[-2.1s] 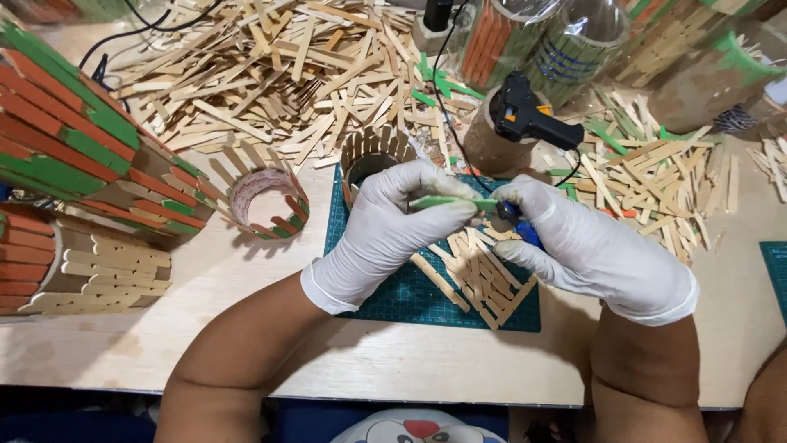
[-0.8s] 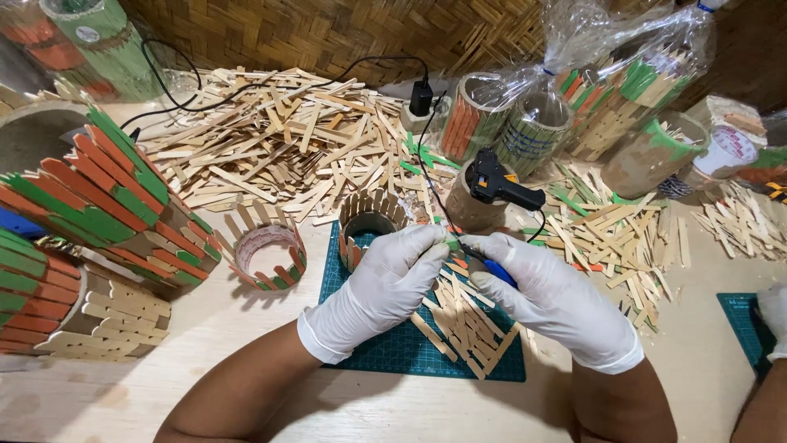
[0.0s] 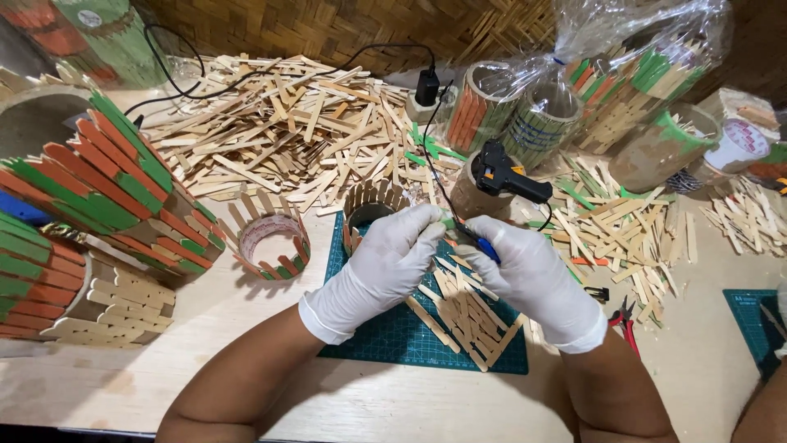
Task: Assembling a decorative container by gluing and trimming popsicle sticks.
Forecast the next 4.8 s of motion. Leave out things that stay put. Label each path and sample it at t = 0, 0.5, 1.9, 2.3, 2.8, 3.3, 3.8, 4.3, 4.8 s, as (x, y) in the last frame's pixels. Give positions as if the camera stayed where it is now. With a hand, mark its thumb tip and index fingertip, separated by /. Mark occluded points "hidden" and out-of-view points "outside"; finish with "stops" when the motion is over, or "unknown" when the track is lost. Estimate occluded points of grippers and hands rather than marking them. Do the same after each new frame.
green popsicle stick: (445, 224) (450, 233) (452, 250) (453, 249) (441, 245) (445, 240) (436, 236) (450, 237) (455, 244)
blue-handled cutting pliers: (481, 242) (500, 251) (508, 258) (508, 258) (523, 253) (531, 277) (516, 284) (512, 269) (504, 252)
left hand: (434, 218)/(445, 230) (441, 227)/(449, 242) (449, 252)/(453, 245) (450, 253)/(454, 247) (448, 240)/(461, 229) (449, 243)/(450, 234) (441, 234)/(438, 228) (446, 250)/(450, 243) (449, 254)/(455, 248)
right hand: (462, 241)/(462, 235) (478, 248)/(467, 227) (489, 260)/(491, 222) (491, 261)/(491, 224) (483, 270)/(482, 228) (504, 297)/(475, 243) (491, 306)/(471, 253) (486, 284)/(492, 251) (491, 240)/(481, 230)

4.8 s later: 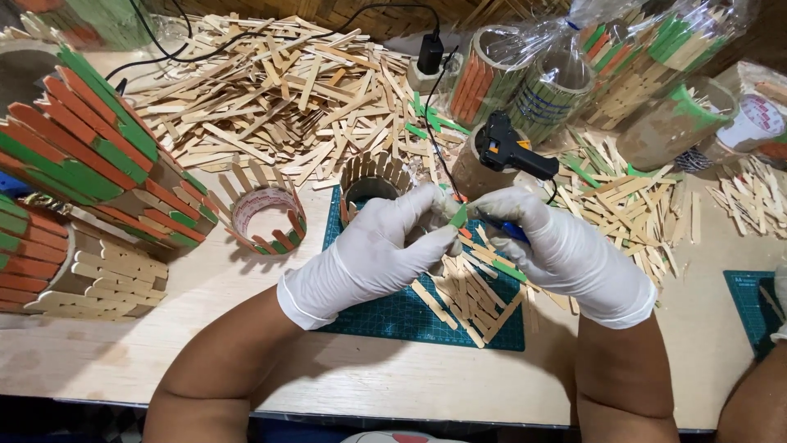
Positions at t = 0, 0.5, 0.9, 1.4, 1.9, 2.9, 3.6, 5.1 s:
blue-handled cutting pliers: (508, 229) (515, 231) (509, 237) (512, 241) (519, 247) (508, 227) (512, 217) (513, 210)
left hand: (451, 230)/(457, 224) (455, 234)/(457, 223) (457, 241)/(457, 231) (454, 248)/(457, 234) (458, 248)/(458, 240) (454, 244)/(456, 230) (461, 243)/(455, 230) (454, 244)/(466, 228)
right hand: (495, 216)/(485, 206) (491, 242)/(483, 210) (500, 240)/(490, 225) (504, 248)/(495, 233) (512, 261)/(493, 246) (513, 233)/(492, 216) (523, 213)/(489, 205) (514, 227)/(494, 183)

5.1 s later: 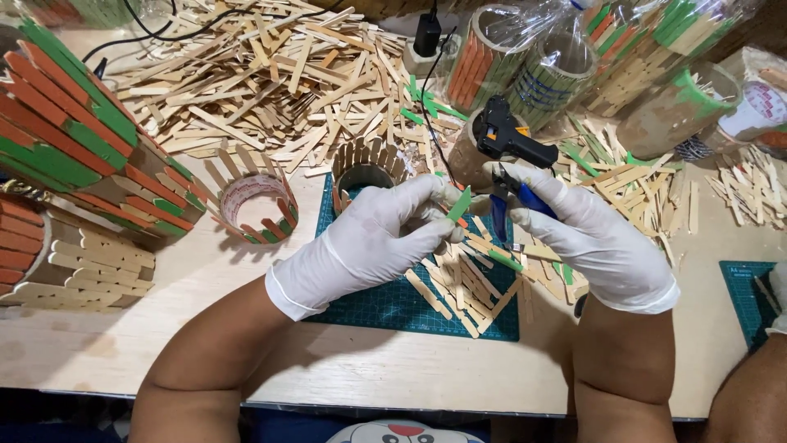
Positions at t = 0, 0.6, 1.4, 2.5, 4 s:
blue-handled cutting pliers: (513, 197) (515, 219) (517, 216) (504, 217) (508, 210)
left hand: (451, 232)/(463, 216) (452, 227)/(463, 212) (450, 226)/(460, 208) (444, 222)/(459, 203) (441, 218)/(465, 205)
right hand: (513, 215)/(493, 168) (504, 237)/(472, 191) (506, 227)/(483, 181) (502, 233)/(467, 197) (502, 226)/(484, 191)

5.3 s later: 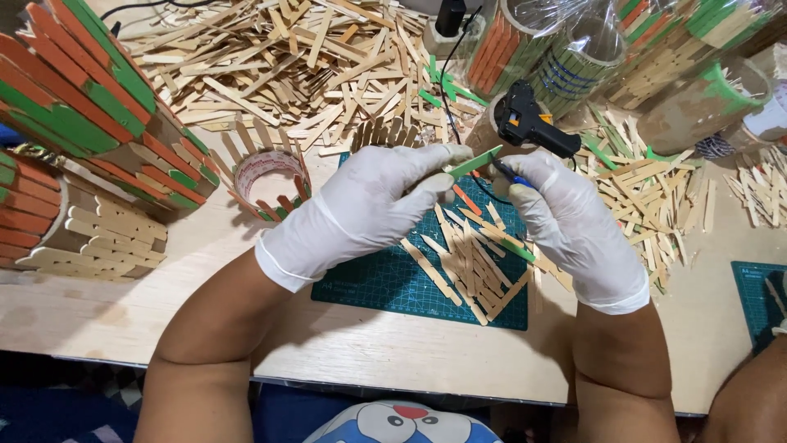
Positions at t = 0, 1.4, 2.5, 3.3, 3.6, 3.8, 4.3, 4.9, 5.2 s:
green popsicle stick: (472, 164) (478, 161) (481, 165) (483, 163) (484, 166) (481, 173) stops
blue-handled cutting pliers: (518, 180) (526, 186) (522, 188) (524, 187) (530, 187) (524, 195) stops
left hand: (447, 180)/(471, 152) (446, 184)/(471, 150) (451, 192)/(477, 155) (451, 190)/(478, 154) (444, 177)/(475, 146) (456, 185)/(470, 158) (455, 190)/(484, 159) stops
right hand: (515, 188)/(494, 166) (511, 192)/(499, 164) (509, 189)/(502, 164) (507, 190)/(497, 165) (512, 189)/(505, 163) (507, 200)/(496, 178) (508, 205)/(490, 181) stops

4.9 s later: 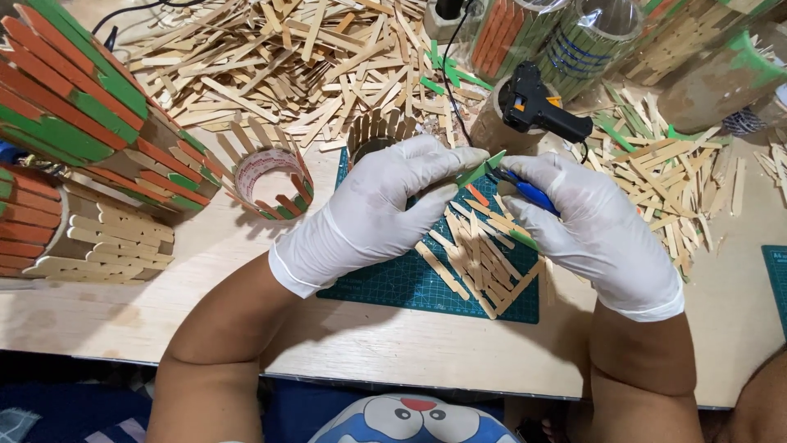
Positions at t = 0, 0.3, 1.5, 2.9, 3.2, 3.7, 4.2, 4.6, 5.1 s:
green popsicle stick: (477, 171) (476, 171) (461, 198) (451, 201) (447, 202) stops
blue-handled cutting pliers: (525, 188) (525, 188) (490, 216) (485, 217) (481, 218) (480, 214) (479, 218) (476, 217) (483, 215)
left hand: (456, 185)/(482, 155) (453, 185)/(483, 151) (504, 229)/(499, 227) (444, 210)/(429, 225) (435, 209)/(427, 225) (430, 207)/(428, 224) (435, 212)/(430, 225) (429, 208)/(428, 224) (428, 210)/(429, 225)
right hand: (506, 200)/(492, 165) (503, 199)/(493, 167) (483, 223)/(483, 220) (466, 221)/(468, 194) (463, 227)/(460, 202) (469, 223)/(464, 199) (469, 223)/(466, 200) (469, 222)/(461, 205) (477, 221)/(473, 207)

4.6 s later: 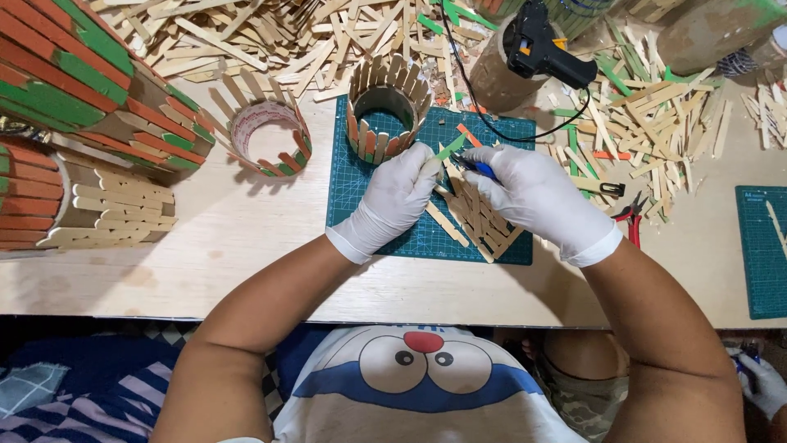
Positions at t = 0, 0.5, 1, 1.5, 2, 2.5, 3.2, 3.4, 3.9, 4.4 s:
right hand: (473, 173)/(464, 155) (481, 170)/(476, 156) (486, 172)/(484, 158) (476, 167)/(476, 156) (454, 177)/(473, 162) (456, 168)/(468, 163) (467, 170)/(463, 156) (471, 169)/(465, 151) (474, 170)/(472, 157) (458, 170)/(467, 163)

